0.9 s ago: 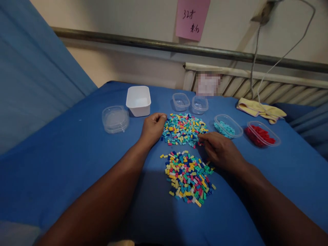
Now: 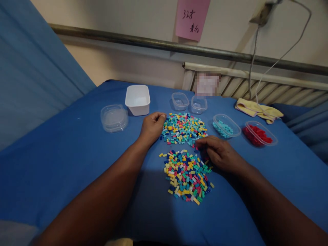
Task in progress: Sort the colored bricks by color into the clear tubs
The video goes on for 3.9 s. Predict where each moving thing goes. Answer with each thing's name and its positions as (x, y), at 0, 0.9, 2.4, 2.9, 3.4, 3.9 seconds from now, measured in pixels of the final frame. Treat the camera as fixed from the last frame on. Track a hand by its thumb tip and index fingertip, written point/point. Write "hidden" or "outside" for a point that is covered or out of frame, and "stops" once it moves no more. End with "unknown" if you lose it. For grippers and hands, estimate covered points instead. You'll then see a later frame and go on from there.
light blue brick: hidden (190, 145) (186, 147) (195, 151) (219, 125) hidden
right hand: (209, 149)/(196, 144) (208, 149)/(195, 145) (192, 151)/(186, 150) (199, 155)/(196, 153) (219, 129)/(217, 127) (198, 135)/(196, 133)

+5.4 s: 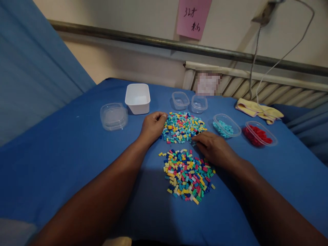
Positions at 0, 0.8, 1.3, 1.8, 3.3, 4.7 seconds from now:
right hand: (197, 143)/(190, 140) (226, 126)/(221, 124) (212, 135)/(202, 131) (214, 137)/(205, 133) (211, 139)/(207, 137) (196, 143)/(194, 144)

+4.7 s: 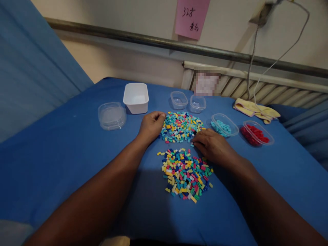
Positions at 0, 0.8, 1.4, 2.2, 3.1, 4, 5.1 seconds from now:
small white brick: hidden hidden (192, 142) (192, 142) hidden hidden (194, 133)
left hand: (164, 116)/(167, 117) (164, 116)/(167, 117) (164, 116)/(167, 117) (164, 116)/(167, 117) (164, 116)/(167, 118) (165, 116)/(167, 118) (191, 147)/(187, 150)
right hand: (195, 143)/(192, 144) (198, 143)/(196, 145) (212, 134)/(204, 130) (209, 140)/(198, 139) (205, 143)/(193, 141) (202, 144)/(193, 144) (196, 135)/(196, 135)

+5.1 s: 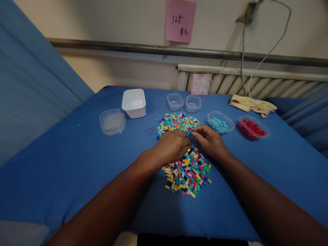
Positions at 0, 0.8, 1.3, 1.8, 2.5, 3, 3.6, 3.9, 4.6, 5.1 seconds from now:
small white brick: (191, 133) (189, 138) (189, 138) (188, 138) (187, 138) (188, 140) hidden hidden hidden hidden
left hand: (188, 146)/(185, 149) (191, 139)/(188, 137) (190, 140)/(190, 139) (190, 139)/(188, 139) (189, 139)/(187, 136) (190, 141)/(187, 139) (159, 114)/(161, 117) (162, 115)/(163, 119) stops
right hand: (192, 134)/(192, 134) (190, 140)/(188, 138) (190, 140)/(189, 139) (189, 139)/(189, 140) (190, 140)/(188, 140) (190, 142)/(188, 142) (194, 145)/(190, 144) (186, 140)/(185, 139) (193, 138)/(189, 138) (193, 139)/(191, 141)

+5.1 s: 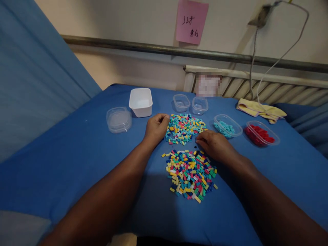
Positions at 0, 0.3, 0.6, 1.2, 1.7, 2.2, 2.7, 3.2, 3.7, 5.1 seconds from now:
right hand: (198, 140)/(197, 143) (225, 122)/(222, 121) (215, 128)/(210, 127) (207, 134)/(201, 132) (206, 142)/(201, 141) (229, 123)/(225, 119) (195, 142)/(189, 131) (200, 147)/(192, 138) (195, 148)/(188, 149) (233, 123)/(231, 119)

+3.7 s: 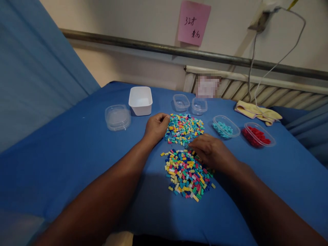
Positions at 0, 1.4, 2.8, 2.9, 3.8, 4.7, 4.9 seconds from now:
light blue brick: hidden (205, 149) (204, 148) (205, 147) hidden (191, 140) (192, 141)
left hand: (169, 117)/(170, 121) (169, 117)/(170, 120) (170, 116)/(170, 120) (170, 116)/(170, 120) (184, 146)/(184, 146) (190, 139)/(191, 141) (193, 140)/(192, 138)
right hand: (193, 148)/(187, 148) (232, 124)/(229, 120) (208, 149)/(204, 150) (209, 148)/(206, 149) (188, 143)/(184, 142) (194, 143)/(192, 141) (193, 143)/(191, 141)

